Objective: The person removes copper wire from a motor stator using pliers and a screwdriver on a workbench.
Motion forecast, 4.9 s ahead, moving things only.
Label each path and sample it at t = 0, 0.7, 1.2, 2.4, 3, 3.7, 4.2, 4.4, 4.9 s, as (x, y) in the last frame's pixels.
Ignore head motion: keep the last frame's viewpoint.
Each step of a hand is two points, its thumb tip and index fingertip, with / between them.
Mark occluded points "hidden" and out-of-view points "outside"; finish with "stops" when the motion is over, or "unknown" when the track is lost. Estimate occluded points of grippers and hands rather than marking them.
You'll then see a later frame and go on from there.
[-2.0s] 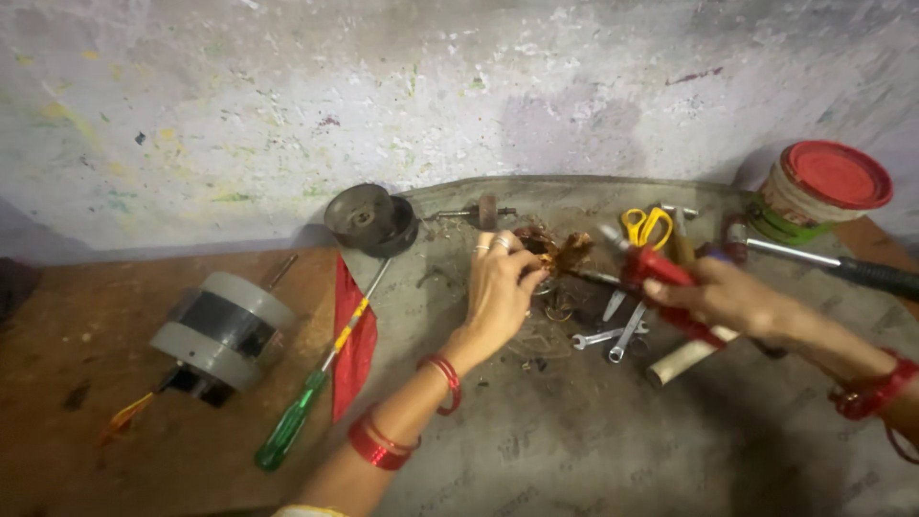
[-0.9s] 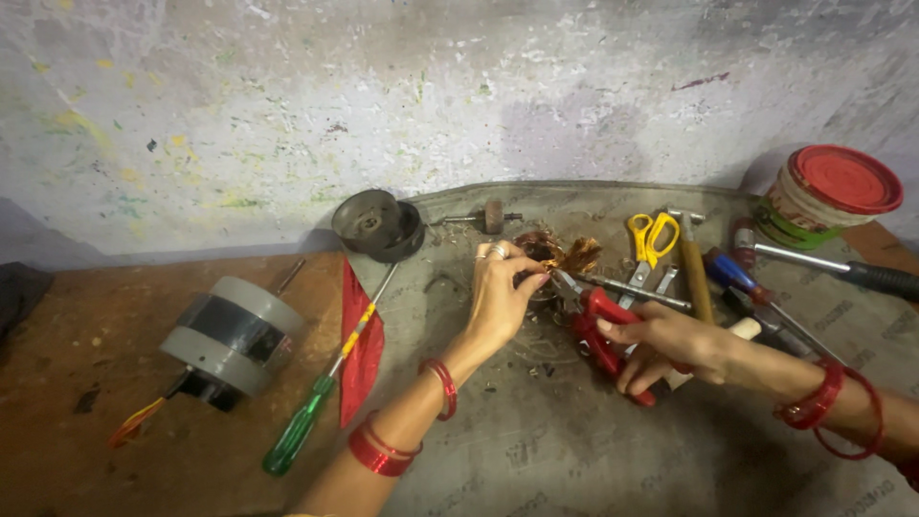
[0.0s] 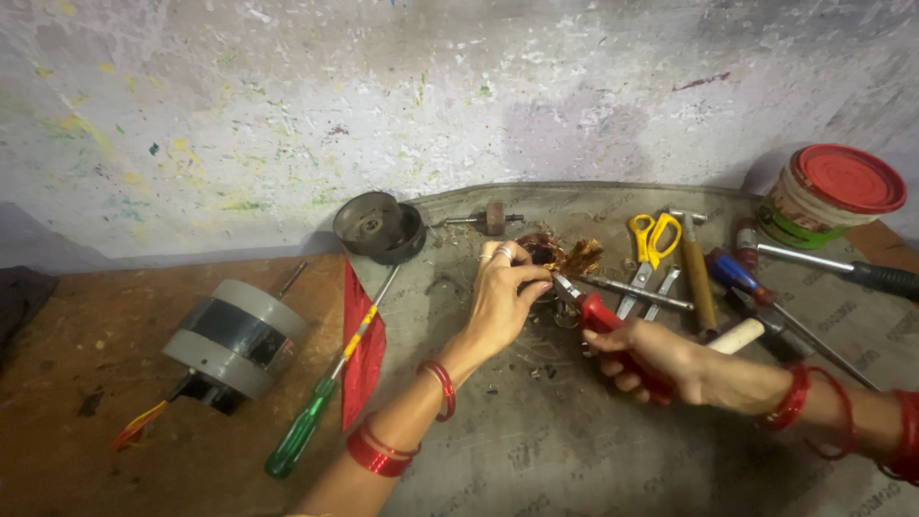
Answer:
red-handled cutting pliers: (602, 319) (639, 279) (614, 310) (596, 309) (598, 314) stops
left hand: (547, 286)/(547, 276) (540, 274)/(527, 270) (536, 276)/(535, 261) (544, 283)/(538, 264) (543, 283)/(540, 274) (545, 285)/(545, 273) (545, 288)/(541, 276) (549, 291)/(543, 279) (550, 293)/(548, 280)
right hand: (589, 335)/(612, 362) (640, 270)/(625, 292) (621, 312)/(613, 334) (596, 320)/(605, 343) (594, 321)/(610, 345) (588, 343)/(612, 351) (592, 323)/(587, 353) (591, 322)/(587, 350) (586, 328)/(598, 341)

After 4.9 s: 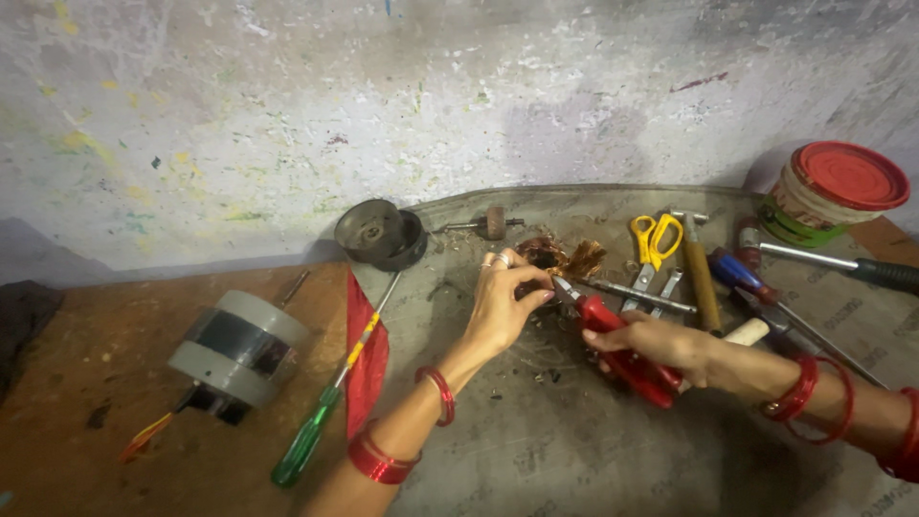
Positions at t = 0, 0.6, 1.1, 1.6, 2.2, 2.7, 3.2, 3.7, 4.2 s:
red-handled cutting pliers: (602, 320) (606, 315) (658, 288) (691, 257) (680, 245) (614, 327) (609, 329) stops
left hand: (550, 298)/(548, 284) (548, 293)/(544, 284) (534, 278)/(534, 266) (547, 288)/(546, 275) (547, 282)/(545, 274) (551, 284)/(533, 290) (548, 273)/(539, 279) stops
right hand: (587, 333)/(600, 345) (599, 326)/(596, 352) (672, 295)/(655, 298) (690, 271)/(705, 281) (673, 259)/(690, 277) (618, 338)/(622, 371) (607, 343)/(625, 373) (601, 339)/(623, 370) (599, 338)/(612, 364)

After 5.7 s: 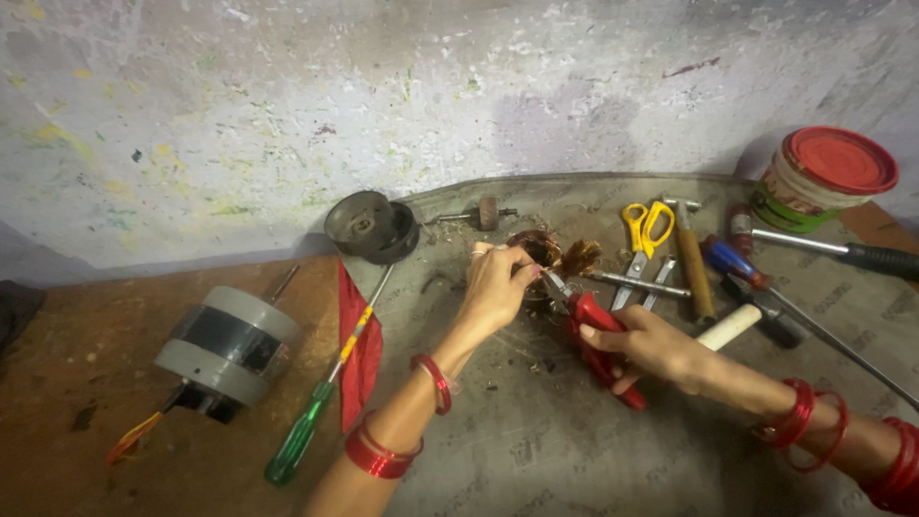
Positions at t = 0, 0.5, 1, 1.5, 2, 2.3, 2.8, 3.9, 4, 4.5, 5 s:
red-handled cutting pliers: (592, 316) (591, 316) (590, 319) (606, 318) (593, 313) (593, 311) (589, 316) (580, 292) (583, 295) (617, 321) (595, 315)
left hand: (539, 271)/(532, 274) (540, 272)/(531, 274) (542, 263)/(534, 269) (541, 278)/(538, 270) (541, 277)/(537, 271) (543, 284)/(539, 272) (543, 292)/(538, 274) (563, 273)/(569, 282) (565, 277)/(569, 285) (540, 276)/(534, 261) (541, 291)/(538, 267)
right hand: (584, 327)/(601, 350) (583, 320)/(579, 358) (574, 341)/(582, 346) (594, 332)/(611, 355) (579, 320)/(594, 336) (576, 319)/(589, 344) (572, 327)/(583, 356) (591, 334)/(586, 290) (595, 310)/(589, 324) (604, 327)/(607, 347) (578, 316)/(594, 340)

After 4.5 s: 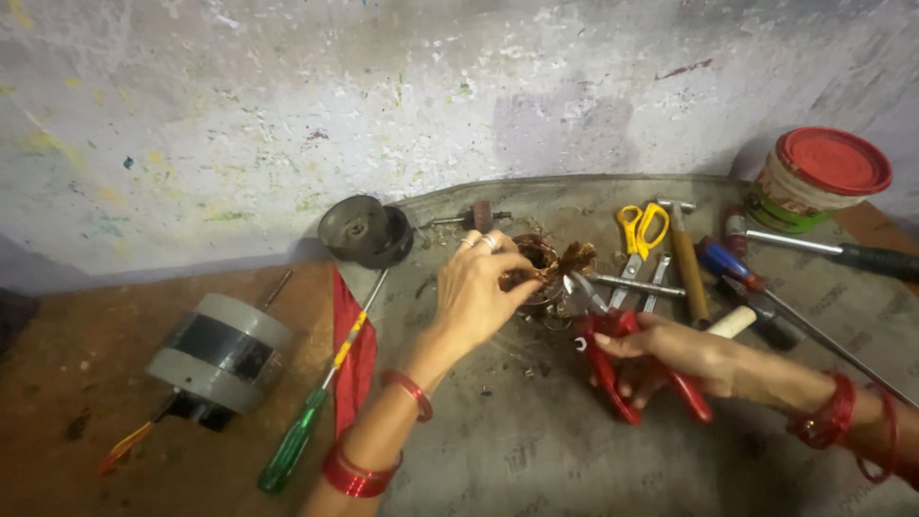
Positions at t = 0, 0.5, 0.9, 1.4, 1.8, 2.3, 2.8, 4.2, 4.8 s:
red-handled cutting pliers: (612, 327) (590, 322) (587, 317) (586, 320) (587, 325) (584, 323) (588, 327) (586, 329) (581, 324)
right hand: (598, 333)/(603, 353) (572, 322)/(589, 346) (575, 329)/(584, 353) (576, 329)/(577, 350) (570, 332)/(577, 354) (581, 316)/(562, 352) (577, 327)/(570, 360) (577, 333)/(569, 358) (561, 330)/(570, 343)

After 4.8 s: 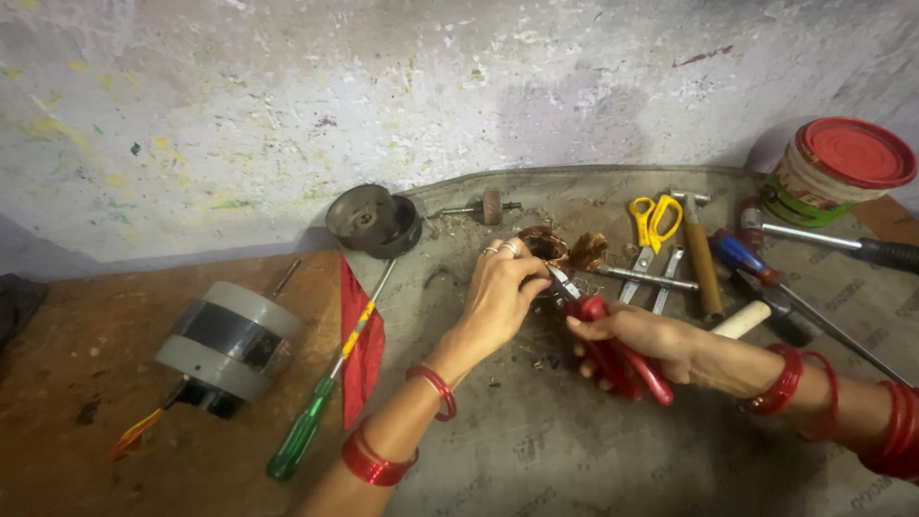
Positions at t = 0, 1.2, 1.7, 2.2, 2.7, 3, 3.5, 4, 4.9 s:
red-handled cutting pliers: (592, 316) (611, 311) (589, 310) (584, 308) (591, 315) (653, 278) (628, 231) (631, 239) (659, 266)
left hand: (546, 283)/(546, 273) (534, 276)/(535, 249) (537, 283)/(534, 256) (539, 281)/(541, 267) (539, 278)/(535, 267) (543, 279)/(543, 267) (554, 278)/(546, 270) (533, 256)/(537, 253) (543, 270)/(541, 262)
right hand: (572, 321)/(581, 334) (610, 307)/(606, 329) (578, 312)/(583, 335) (563, 309)/(577, 335) (588, 319)/(572, 336) (636, 300)/(628, 295) (611, 246)/(620, 226) (630, 260)/(643, 224) (676, 290)/(648, 268)

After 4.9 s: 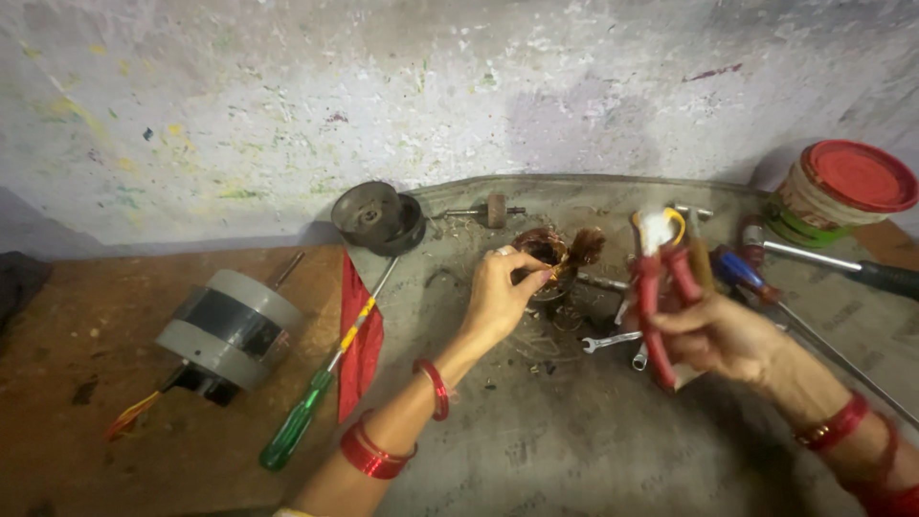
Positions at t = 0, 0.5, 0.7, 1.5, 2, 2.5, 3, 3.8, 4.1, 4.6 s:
red-handled cutting pliers: (662, 276) (597, 312) (593, 308) (598, 315) (597, 315) (599, 322) (616, 290) (657, 252) (676, 248) (676, 248)
left hand: (546, 274)/(544, 266) (548, 278)/(545, 272) (549, 279)/(542, 277) (551, 282)/(548, 276) (549, 279)/(548, 277) (548, 280)/(545, 277) (548, 272)/(540, 286) (522, 266)/(528, 261) (555, 295)/(529, 258) (555, 272)/(504, 256)
right hand: (678, 301)/(651, 278) (612, 331)/(617, 341) (609, 324)/(614, 325) (592, 331)/(592, 346) (591, 333)/(590, 348) (591, 345)/(597, 361) (606, 302)/(597, 324) (645, 248)/(672, 208) (568, 253)/(578, 220) (585, 237)/(602, 218)

